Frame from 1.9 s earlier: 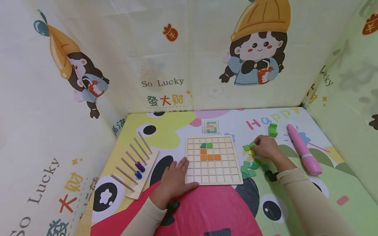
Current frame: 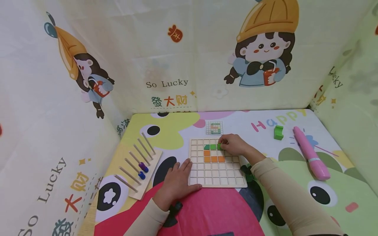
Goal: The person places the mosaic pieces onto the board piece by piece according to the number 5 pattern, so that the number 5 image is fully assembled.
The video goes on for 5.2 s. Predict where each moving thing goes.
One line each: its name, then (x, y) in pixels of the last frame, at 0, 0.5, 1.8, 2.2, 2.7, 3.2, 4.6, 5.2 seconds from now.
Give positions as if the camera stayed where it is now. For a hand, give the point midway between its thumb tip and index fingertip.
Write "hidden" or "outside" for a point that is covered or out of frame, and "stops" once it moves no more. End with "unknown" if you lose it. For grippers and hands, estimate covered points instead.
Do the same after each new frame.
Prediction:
light green square tile: (251, 150) (251, 150) (251, 150) (250, 151) (249, 148) (243, 149) (226, 146) (226, 146)
right hand: (221, 146) (220, 145) (249, 147) (253, 152) (251, 150) (244, 149) (227, 145) (229, 144)

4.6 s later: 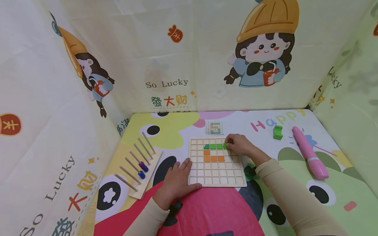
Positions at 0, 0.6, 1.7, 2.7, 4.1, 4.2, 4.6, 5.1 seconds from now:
yellow rounded tile: hidden hidden (254, 155) (254, 155) (227, 159) stops
right hand: (227, 145) (229, 144) (256, 158) (256, 158) (228, 159) (228, 159) (228, 159) (231, 154)

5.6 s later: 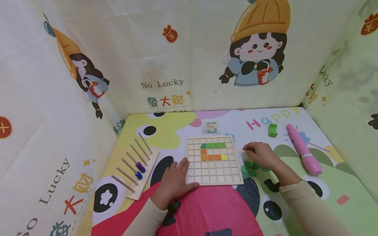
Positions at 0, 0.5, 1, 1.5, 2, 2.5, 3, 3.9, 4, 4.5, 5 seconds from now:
teal square tile: (247, 165) (247, 164) (246, 164) (245, 164) (229, 160) (225, 163) stops
right hand: (245, 153) (248, 168) (249, 167) (247, 165) (232, 161) (227, 164) (226, 165) (246, 166) (246, 170) (244, 174) (245, 173)

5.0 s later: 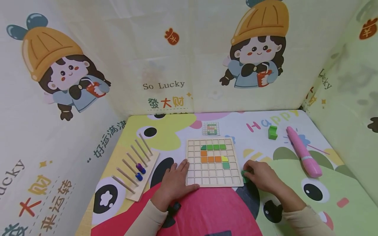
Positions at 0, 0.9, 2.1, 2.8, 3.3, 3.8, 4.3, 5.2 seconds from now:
teal square tile: (243, 173) (226, 172) stops
teal rounded tile: hidden hidden hidden (256, 167) (256, 166) (251, 165) (233, 173) (227, 179)
right hand: (245, 175) (228, 173) (242, 168) (256, 173) (257, 173) (248, 169) (234, 175) (227, 181)

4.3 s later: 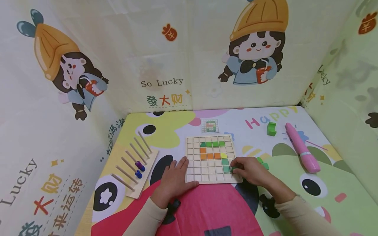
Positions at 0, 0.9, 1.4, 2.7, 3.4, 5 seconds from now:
teal rounded tile: (232, 170) (226, 176) stops
teal square tile: (265, 166) (265, 166) (265, 166) (265, 167) (241, 171) (220, 177)
right hand: (233, 172) (226, 178) (231, 175) (268, 171) (243, 174) (221, 177)

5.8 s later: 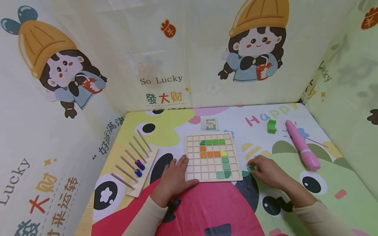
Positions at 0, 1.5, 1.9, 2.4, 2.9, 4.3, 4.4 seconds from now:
teal square tile: (251, 169) (216, 173) (212, 175) stops
right hand: (250, 171) (218, 174) (213, 176) (212, 177) (218, 171) (245, 177) (245, 177)

